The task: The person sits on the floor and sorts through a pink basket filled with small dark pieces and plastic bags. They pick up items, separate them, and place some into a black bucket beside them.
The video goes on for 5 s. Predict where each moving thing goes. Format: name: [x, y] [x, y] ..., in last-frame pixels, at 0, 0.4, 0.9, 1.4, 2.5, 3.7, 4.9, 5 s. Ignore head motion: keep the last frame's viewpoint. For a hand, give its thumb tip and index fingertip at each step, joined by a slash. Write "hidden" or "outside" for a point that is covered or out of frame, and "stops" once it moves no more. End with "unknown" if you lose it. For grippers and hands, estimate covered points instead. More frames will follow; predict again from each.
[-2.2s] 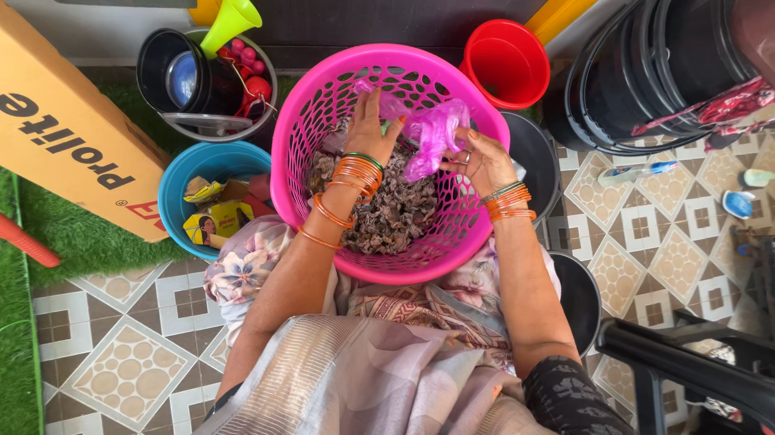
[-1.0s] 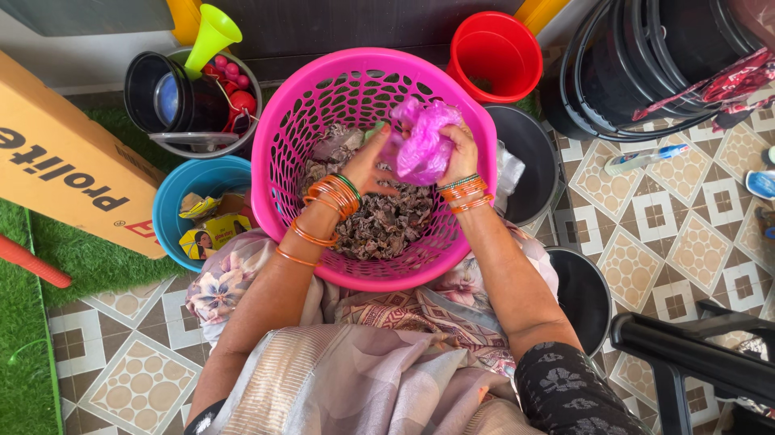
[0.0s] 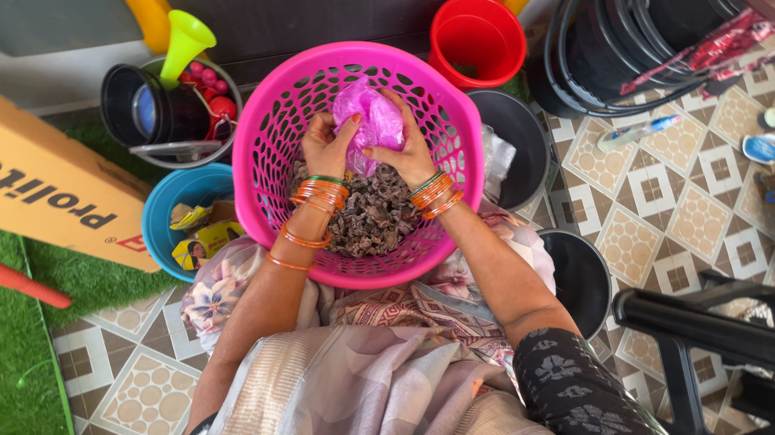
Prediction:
pink plastic bag: [368, 121] [450, 79] [525, 129] [491, 154] stops
clear whitish plastic bag: [315, 146] [315, 146] [315, 146] [315, 146] hidden [369, 111] [388, 116] [443, 89]
left hand: [355, 118]/[344, 122] [344, 122]/[351, 121] [485, 162]/[493, 153] [474, 148]/[480, 139] [302, 99]/[308, 87] [346, 134]/[322, 112] [351, 129]/[356, 125] [348, 129]/[353, 124]
right hand: [365, 155]/[383, 91] [448, 111]/[470, 61] [523, 148]/[545, 118] [499, 135]/[530, 111] [338, 171]/[331, 156] [404, 158]/[395, 124] [389, 137]/[394, 114] [440, 105]/[453, 83]

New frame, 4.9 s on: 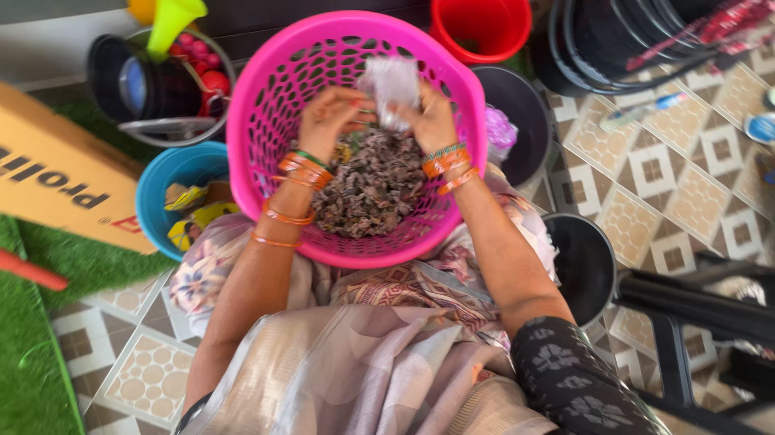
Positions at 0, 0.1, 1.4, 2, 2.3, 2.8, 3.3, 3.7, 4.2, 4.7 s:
clear whitish plastic bag: [392, 89] [450, 60] [502, 109] stops
green plastic bag: [354, 140] [354, 140] [354, 140] [349, 118] [346, 106] [341, 84] [406, 83] [405, 97] [386, 114] [448, 80]
left hand: [355, 103]/[359, 98] [352, 103]/[356, 97] [361, 107]/[363, 102] [358, 102]/[358, 102] [352, 98]/[352, 97] [347, 90]/[348, 88] [382, 120]/[372, 99] [387, 132]/[386, 124] [382, 123]/[379, 109] [402, 140]/[403, 130]
right hand: [394, 112]/[399, 87] [448, 78]/[462, 53] [537, 111]/[561, 111] [385, 98]/[384, 87] [359, 113]/[370, 124] [355, 105]/[361, 106] [460, 94]/[439, 80] [408, 124]/[423, 67] [388, 131]/[389, 91] [466, 77]/[489, 50]

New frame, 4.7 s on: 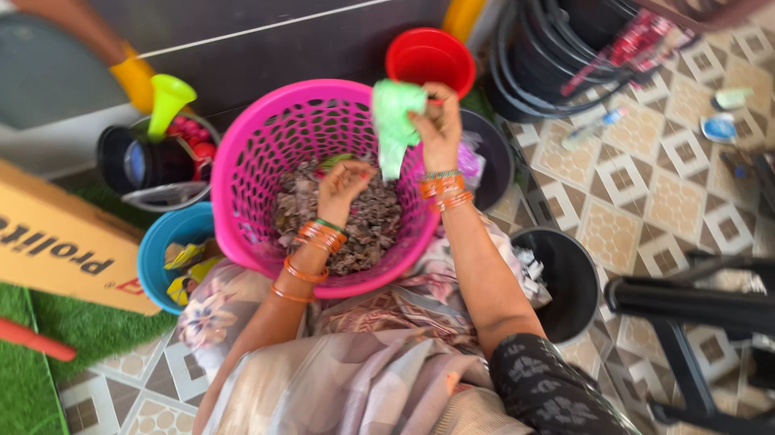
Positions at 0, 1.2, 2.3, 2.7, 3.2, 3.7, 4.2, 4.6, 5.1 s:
green plastic bag: [395, 118] [455, 174] [459, 166] stops
crumpled yellow and white wrapper: [322, 189] [322, 189] hidden hidden hidden [339, 179] [345, 166] [345, 156] [338, 163]
left hand: [367, 175]/[367, 166] [434, 225]/[440, 172] [321, 193]/[319, 180] [311, 197]/[307, 180] [304, 200]/[298, 180] [333, 184]/[341, 164] [337, 165]/[338, 157] [344, 177]/[334, 149] [335, 173]/[324, 172]
right hand: [412, 114]/[428, 89] [434, 192]/[429, 184] [334, 196]/[325, 180] [333, 203]/[338, 196] [330, 198]/[337, 196] [344, 190]/[347, 186] [345, 179]/[335, 160] [345, 154]/[340, 143] [329, 160]/[320, 155]

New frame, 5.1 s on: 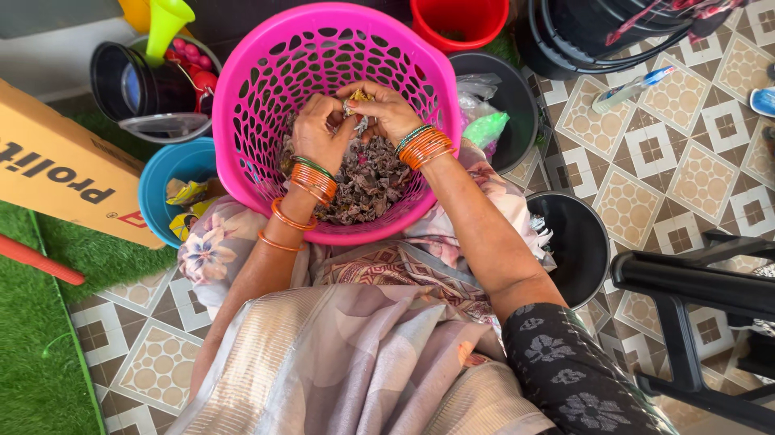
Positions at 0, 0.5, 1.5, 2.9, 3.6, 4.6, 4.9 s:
crumpled yellow and white wrapper: [358, 106] [499, 131] hidden hidden hidden hidden hidden
left hand: [354, 117]/[343, 115] [501, 158]/[490, 102] [505, 195]/[516, 183] [353, 92]/[361, 87] [370, 112]/[371, 107] [372, 142]/[381, 125] [373, 138]/[377, 122]
right hand: [349, 101]/[340, 95] [511, 108]/[498, 92] [562, 190]/[555, 182] [347, 170]/[349, 165] [353, 167]/[355, 162] [380, 140]/[380, 133] [378, 131]/[378, 131]

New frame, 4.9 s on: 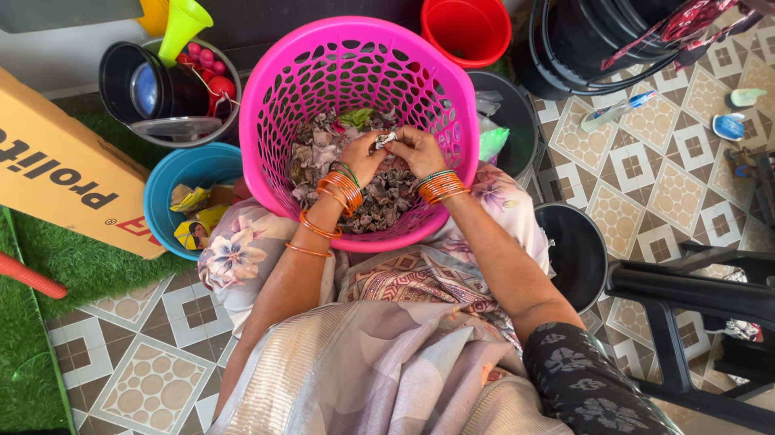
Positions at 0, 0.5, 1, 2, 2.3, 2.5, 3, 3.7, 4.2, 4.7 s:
crumpled grey-white paper scrap: [385, 140] [381, 140] [514, 163] [541, 231] hidden hidden hidden hidden hidden hidden
left hand: [385, 151]/[388, 135] [377, 153]/[382, 134] [498, 170]/[507, 159] [542, 241]/[541, 214] [551, 220]/[555, 195] [493, 178]/[501, 157] [354, 133]/[352, 119] [371, 137]/[362, 122] [363, 126]/[350, 107] [375, 137]/[356, 118]
right hand: [390, 144]/[389, 144] [391, 145]/[390, 144] [522, 174]/[517, 151] [590, 229]/[585, 214] [600, 209]/[594, 188] [548, 182]/[540, 160] [356, 147]/[350, 134] [356, 133]/[352, 126] [360, 106]/[353, 113] [347, 152]/[344, 154]

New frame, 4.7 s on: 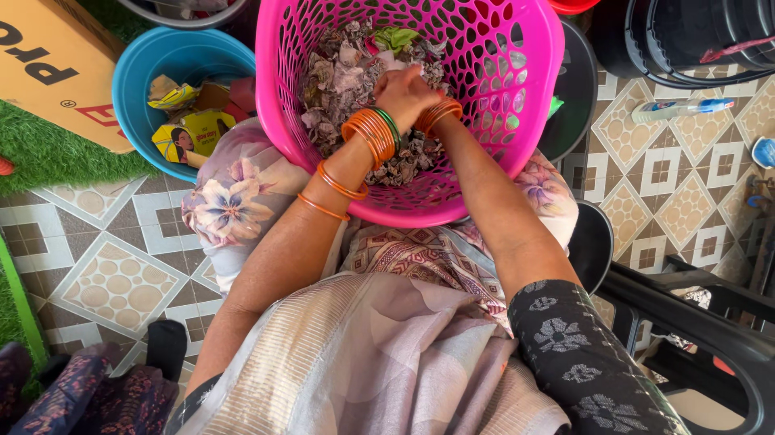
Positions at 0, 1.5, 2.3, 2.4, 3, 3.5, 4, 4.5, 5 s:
crumpled grey-white paper scrap: hidden [461, 106] [449, 103] [452, 104] [610, 209] [577, 274] hidden hidden hidden
left hand: [434, 90]/[416, 59] [454, 118]/[457, 98] [439, 107]/[436, 104] [445, 109]/[440, 104] [593, 210]/[599, 199] [571, 282]/[588, 258] [590, 264]/[603, 251] [417, 92]/[419, 83] [403, 70]/[404, 57]
right hand: [392, 96]/[387, 97] [470, 116]/[466, 109] [466, 102]/[465, 90] [468, 100]/[466, 93] [626, 220]/[625, 202] [596, 270]/[593, 263] [629, 262]/[631, 245] [446, 158]/[443, 141] [379, 133]/[379, 125]

